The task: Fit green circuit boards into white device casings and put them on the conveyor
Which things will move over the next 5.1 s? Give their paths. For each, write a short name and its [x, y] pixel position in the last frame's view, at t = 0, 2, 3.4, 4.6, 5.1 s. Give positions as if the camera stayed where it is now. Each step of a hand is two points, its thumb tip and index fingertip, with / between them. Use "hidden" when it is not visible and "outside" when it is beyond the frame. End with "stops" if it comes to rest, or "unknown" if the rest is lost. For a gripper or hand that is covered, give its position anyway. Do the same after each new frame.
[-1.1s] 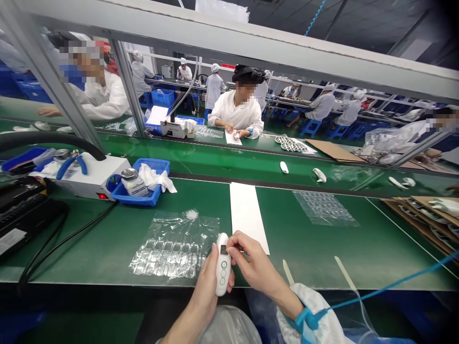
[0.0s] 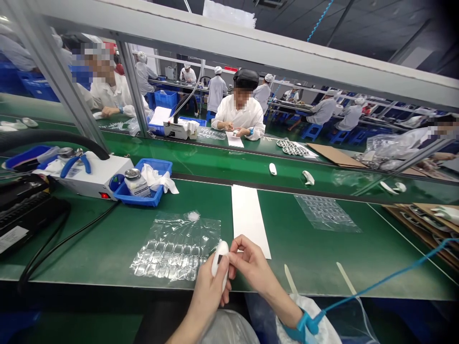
assembled white thermometer casing: [220, 265] [197, 155] stops
white casing body with green circuit board: [273, 169] [222, 200] [109, 292] [131, 295] [132, 294]
white front cover with buttons: [273, 167] [229, 214] [131, 297] [151, 296] [152, 294]
left hand: [228, 253]/[230, 268] [204, 224]/[205, 219] [156, 284]/[166, 277] [169, 287]/[171, 290] [169, 287]/[171, 285]
right hand: [226, 252]/[232, 254] [237, 208]/[234, 211] [188, 220]/[190, 224] [181, 262]/[183, 271] [178, 269]/[187, 271]

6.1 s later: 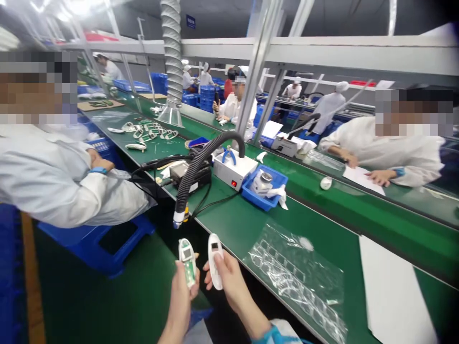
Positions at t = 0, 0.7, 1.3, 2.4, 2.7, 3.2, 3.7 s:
white casing body with green circuit board: [187, 263] [164, 247] [176, 250] [216, 286] [222, 283] [227, 262] [223, 249]
white front cover with buttons: [215, 260] [178, 242] [202, 258] [246, 294] [244, 290] [245, 268] [239, 255]
white wiping cloth: [278, 195] [278, 195] [278, 195] [278, 195] [278, 195] [276, 191] [276, 180]
left hand: [185, 259]/[197, 256] [160, 238]/[172, 245] [172, 243]/[185, 248] [220, 273]/[222, 268] [247, 291]/[234, 281] [251, 266]/[239, 279] [243, 252]/[235, 262]
right hand: [211, 250]/[205, 257] [184, 226]/[177, 243] [209, 245]/[196, 258] [254, 287]/[236, 284] [258, 288]/[240, 280] [284, 192]/[282, 194] [279, 169]/[279, 173]

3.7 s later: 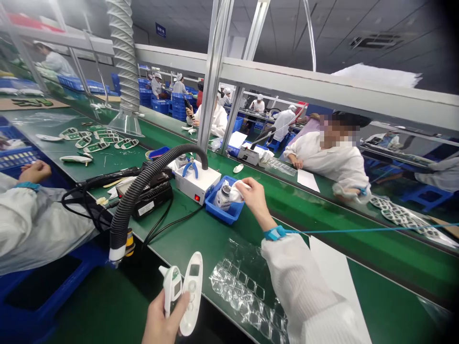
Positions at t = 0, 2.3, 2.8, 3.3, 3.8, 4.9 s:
white casing body with green circuit board: [172, 289] outside [190, 338] [197, 318] [272, 327] outside
white front cover with buttons: [191, 292] outside outside [219, 332] outside outside
white wiping cloth: [237, 192] [243, 308] [262, 214] [241, 202] stops
left hand: [194, 288]/[188, 301] outside unknown
right hand: [237, 183]/[238, 187] [246, 300]/[239, 297] [272, 204]/[269, 205] [260, 228]/[258, 224] outside/[298, 338] outside

